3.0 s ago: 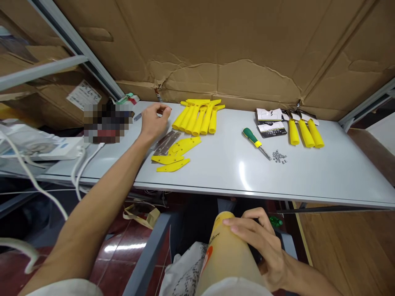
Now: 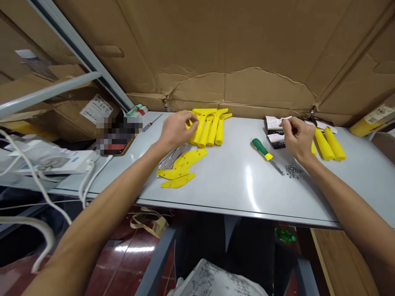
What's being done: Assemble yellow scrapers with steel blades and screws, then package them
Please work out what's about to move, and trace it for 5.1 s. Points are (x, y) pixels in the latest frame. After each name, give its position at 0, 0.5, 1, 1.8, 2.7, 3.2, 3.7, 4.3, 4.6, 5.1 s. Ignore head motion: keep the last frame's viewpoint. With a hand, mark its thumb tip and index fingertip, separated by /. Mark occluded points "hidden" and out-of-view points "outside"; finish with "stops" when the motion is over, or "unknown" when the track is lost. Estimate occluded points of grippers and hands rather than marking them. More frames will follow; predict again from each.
yellow scraper handle: (197, 128) (198, 125) (199, 122) (197, 108) (233, 172) (229, 175) (228, 172) (231, 174) stops
steel scraper blade: hidden hidden hidden hidden hidden (167, 152) (196, 149) (247, 145) (246, 149) (250, 153)
left hand: (190, 122)/(193, 123) (208, 119)/(205, 119) (203, 125)/(198, 124) (200, 110)/(197, 109) (176, 176)/(178, 167) (173, 149)/(167, 151) unknown
right hand: (285, 120)/(282, 128) (283, 133)/(285, 142) (282, 134)/(282, 140) (278, 135)/(276, 141) (265, 160)/(260, 165) (260, 168)/(253, 171) (264, 168)/(252, 170) (256, 158)/(255, 150) (258, 153)/(259, 156) (266, 153)/(262, 155)

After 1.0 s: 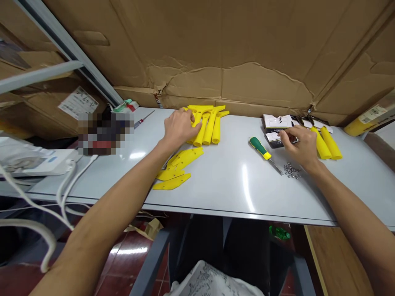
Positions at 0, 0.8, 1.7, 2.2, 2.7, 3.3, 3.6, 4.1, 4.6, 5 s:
yellow scraper handle: (196, 120) (193, 105) (231, 172) (228, 175) (226, 172) (229, 175) stops
steel scraper blade: hidden hidden hidden (160, 151) (192, 148) (247, 144) (246, 149) (250, 153) (257, 154) (257, 149)
left hand: (200, 123)/(194, 122) (196, 107)/(193, 106) (170, 177)/(172, 168) (167, 148)/(161, 150) unknown
right hand: (282, 133)/(281, 139) (278, 134)/(275, 140) (265, 160)/(260, 164) (259, 168)/(252, 171) (263, 167)/(251, 170) (256, 158)/(255, 149) (258, 153)/(259, 155) (266, 153)/(263, 155) (268, 152)/(273, 160) (262, 157)/(267, 138)

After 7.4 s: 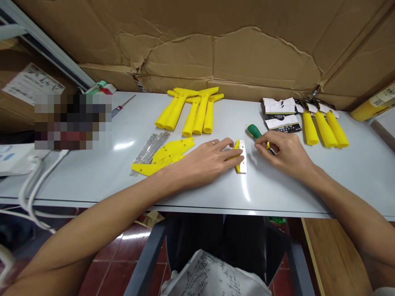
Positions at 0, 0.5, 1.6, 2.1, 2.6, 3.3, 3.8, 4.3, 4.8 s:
steel scraper blade: (243, 156) (247, 155) (255, 161) (256, 164) (253, 158) (243, 162) stops
yellow blade cover plate: (159, 178) (159, 178) hidden (237, 92) (223, 141) (231, 161) (234, 160) (240, 157) (238, 162)
left hand: (230, 162)/(241, 158) (161, 161)/(162, 160) unknown
right hand: (260, 145)/(258, 148) (253, 153)/(251, 147) (254, 181)/(241, 136) (256, 183)/(241, 137) (253, 177)/(248, 126) (241, 179)/(239, 149) (243, 181)/(243, 158) (243, 182)/(243, 160) (241, 180)/(242, 154)

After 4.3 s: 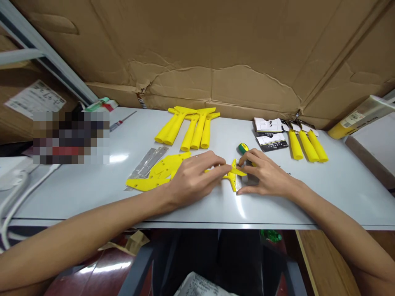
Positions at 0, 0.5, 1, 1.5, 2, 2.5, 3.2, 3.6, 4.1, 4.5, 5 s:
yellow scraper handle: (213, 176) (212, 175) (213, 175) (210, 175) (207, 176) (209, 174) (209, 175) (208, 173) (207, 173) (206, 172) (200, 172)
steel scraper blade: (238, 178) (239, 176) (238, 176) (237, 175) (236, 175) (236, 172) (236, 167) (237, 165) (239, 166) (237, 163) (234, 156)
yellow blade cover plate: (235, 171) (233, 176) (237, 177) (233, 176) (230, 175) (235, 171) (232, 173) (232, 171) (234, 169) (232, 166) (229, 160)
left hand: (225, 171)/(231, 170) (229, 171)/(231, 171) (230, 188)/(231, 173) (227, 182)/(230, 173) (226, 177)/(226, 173) (224, 172)/(232, 171) (228, 172)/(224, 176) (231, 169)/(225, 175) (233, 174)/(225, 170) (232, 172)/(223, 167) (228, 166)/(219, 161)
right hand: (237, 195)/(237, 174) (236, 193)/(237, 168) (236, 195)/(233, 172) (232, 197)/(230, 169) (230, 200)/(229, 168) (238, 176)/(234, 168) (235, 180)/(239, 183) (234, 184)/(236, 180) (246, 163)/(244, 171) (284, 164)/(282, 163) (277, 157)/(275, 156)

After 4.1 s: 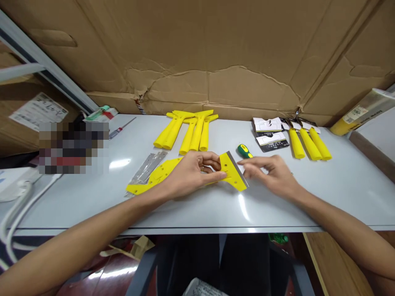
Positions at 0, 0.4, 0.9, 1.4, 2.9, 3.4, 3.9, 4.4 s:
yellow scraper handle: (206, 176) (205, 175) (198, 176) (197, 178) (194, 183) (194, 177) (192, 172) (190, 170)
steel scraper blade: (238, 169) (235, 165) (232, 158) (229, 154) (242, 194) (238, 190) (235, 187) (233, 188)
yellow blade cover plate: (233, 172) (230, 169) (228, 162) (226, 158) (236, 191) (240, 194) (231, 185) (229, 186)
left hand: (231, 177)/(224, 172) (231, 174)/(222, 170) (227, 168)/(218, 164) (225, 163)/(215, 161) (229, 193)/(228, 196) (240, 205)/(231, 200) (226, 185)/(215, 190) (226, 185)/(223, 184)
right hand: (245, 165)/(244, 173) (286, 164)/(283, 163) (278, 157)/(276, 156) (243, 170)/(244, 169) (245, 175)/(241, 178) (251, 184)/(249, 189) (248, 167)/(245, 160) (244, 167)/(239, 161)

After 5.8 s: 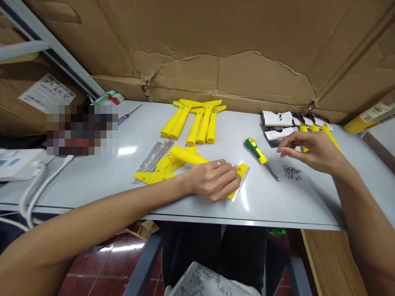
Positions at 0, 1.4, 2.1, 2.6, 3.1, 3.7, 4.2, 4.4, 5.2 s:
yellow scraper handle: (201, 163) (202, 165) (201, 167) (205, 167) (206, 165) (211, 172) (210, 176) (210, 178) (209, 183)
steel scraper blade: (241, 184) (245, 187) (246, 189) (248, 192) (242, 190) (246, 143) (244, 147) (243, 147) (240, 150)
yellow blade cover plate: (238, 180) (243, 181) (244, 184) (246, 185) (239, 185) (241, 149) (239, 152) (239, 153) (237, 155)
small metal screw: hidden (243, 178) (244, 180) (245, 178) (247, 168) (249, 156) (247, 160) stops
left hand: (237, 178)/(232, 178) (240, 193)/(234, 189) (242, 191)/(235, 191) (244, 199)/(240, 191) (239, 181)/(249, 183) (256, 158)/(244, 159) (255, 165)/(241, 161) (250, 166)/(240, 163) (245, 165)/(235, 166)
right hand: (277, 152)/(279, 152) (243, 180)/(242, 176) (243, 180)/(242, 178) (243, 181)/(245, 178) (249, 170)/(251, 167) (254, 164)/(253, 149) (251, 164)/(249, 157) (251, 163)/(248, 157) (262, 146)/(261, 138)

